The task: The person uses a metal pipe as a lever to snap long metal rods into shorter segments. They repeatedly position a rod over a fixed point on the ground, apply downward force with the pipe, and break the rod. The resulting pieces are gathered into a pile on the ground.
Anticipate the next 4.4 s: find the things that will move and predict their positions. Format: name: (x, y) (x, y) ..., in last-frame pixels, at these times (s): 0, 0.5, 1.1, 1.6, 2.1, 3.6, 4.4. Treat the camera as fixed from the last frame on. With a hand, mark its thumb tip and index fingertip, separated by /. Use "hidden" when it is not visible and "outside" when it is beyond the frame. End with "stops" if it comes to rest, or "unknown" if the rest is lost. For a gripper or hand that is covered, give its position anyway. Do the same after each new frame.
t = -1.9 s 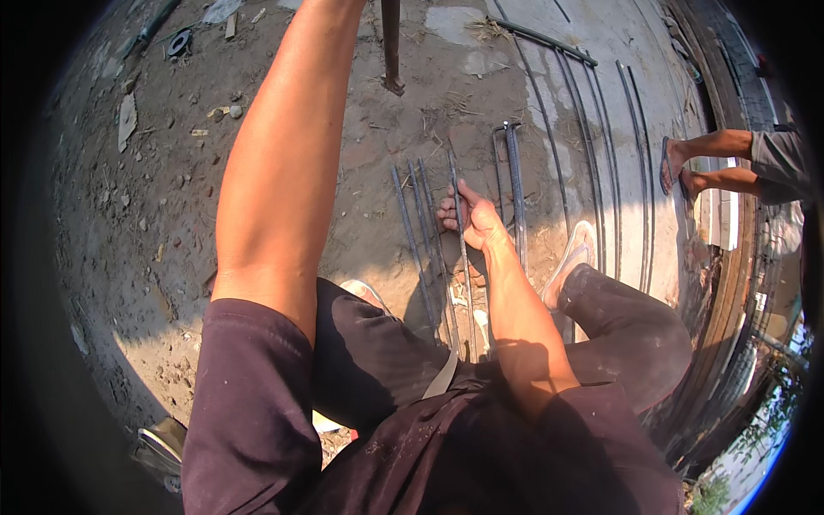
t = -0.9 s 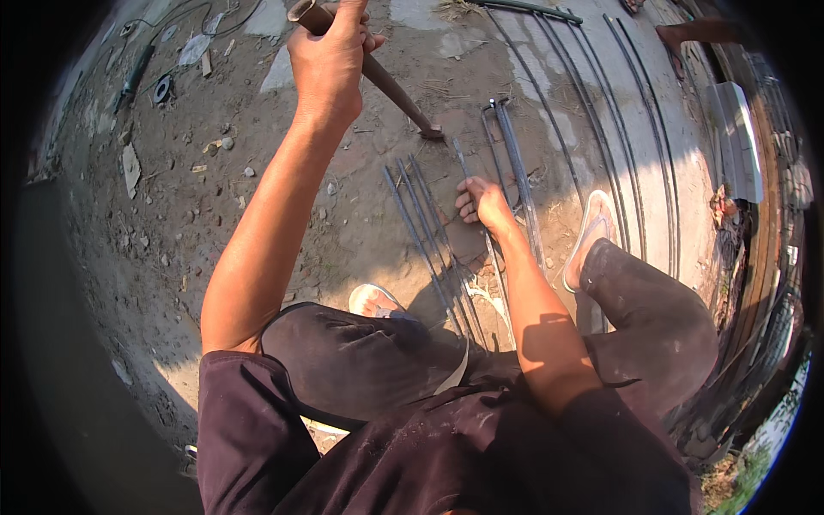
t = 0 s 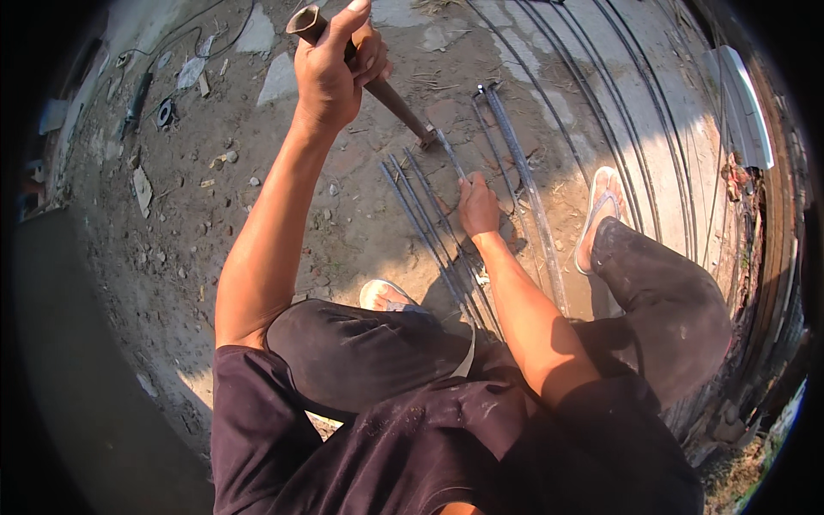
rusty pipe-handled rebar bender: (377, 86) (386, 102) (395, 97) (406, 74) (416, 71) (429, 43) (436, 61)
thin steel rod: (467, 187) (461, 175) (458, 168) (479, 153) (494, 169) (497, 151) (514, 84)
left hand: (351, 8)/(351, 58) (357, 16)/(370, 63) (363, 15)/(379, 63) outside/(393, 42) outside/(396, 39) outside outside
right hand: (463, 179)/(468, 184) (454, 176)/(462, 178) (454, 173)/(461, 177) (474, 163)/(483, 163) (479, 191)/(486, 193) (479, 179)/(492, 180) (506, 103)/(523, 107)

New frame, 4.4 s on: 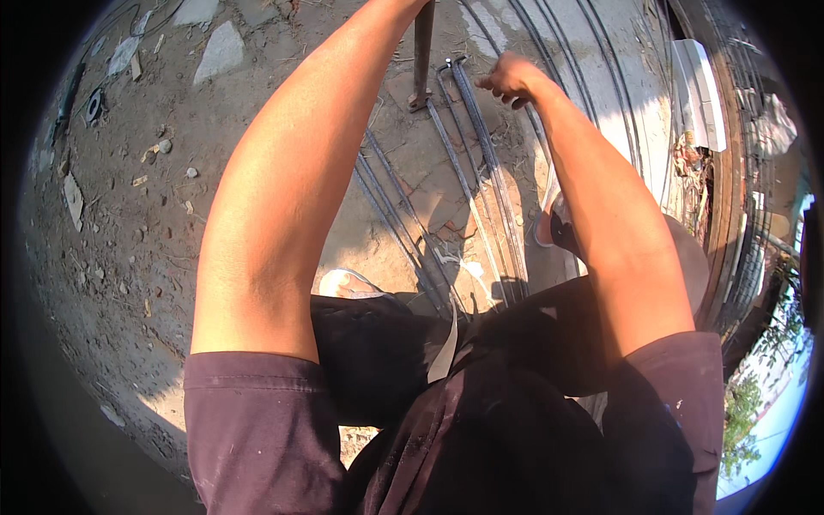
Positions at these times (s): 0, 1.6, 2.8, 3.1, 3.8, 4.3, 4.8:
rusty pipe-handled rebar bender: (424, 32) outside outside outside outside hidden hidden
dark gray metal pipe: hidden outside (391, 67) (399, 48) hidden hidden (565, 31)

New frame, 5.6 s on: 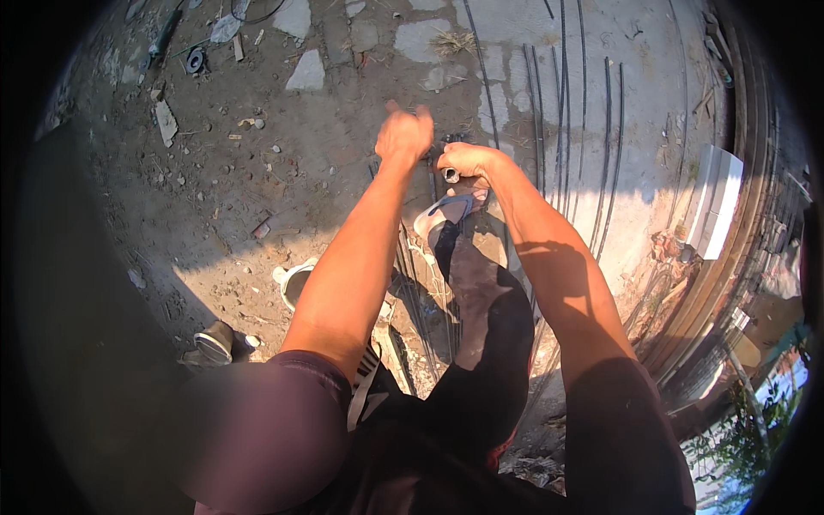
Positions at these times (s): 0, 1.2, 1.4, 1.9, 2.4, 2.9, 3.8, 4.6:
rusty pipe-handled rebar bender: hidden (431, 156) (431, 150) (454, 179) (444, 207) (363, 223) (315, 230) (325, 211)
dark gray metal pipe: (451, 173) (447, 180) (451, 204) (462, 198) (566, 214) (392, 232) (400, 208) (359, 141)
left hand: (420, 114)/(400, 120) (428, 154)/(429, 154) (429, 153)/(433, 151) (445, 156)/(449, 160) (442, 185)/(448, 193) (381, 219)/(371, 198) (326, 228)/(316, 225) (323, 222)/(321, 215)
right hand: (435, 169)/(435, 169) (447, 234)/(457, 235) (453, 249)/(462, 250) (461, 233)/(469, 235) (588, 266)/(588, 276) (471, 245)/(475, 227) (489, 229)/(492, 215) (394, 193)/(407, 193)

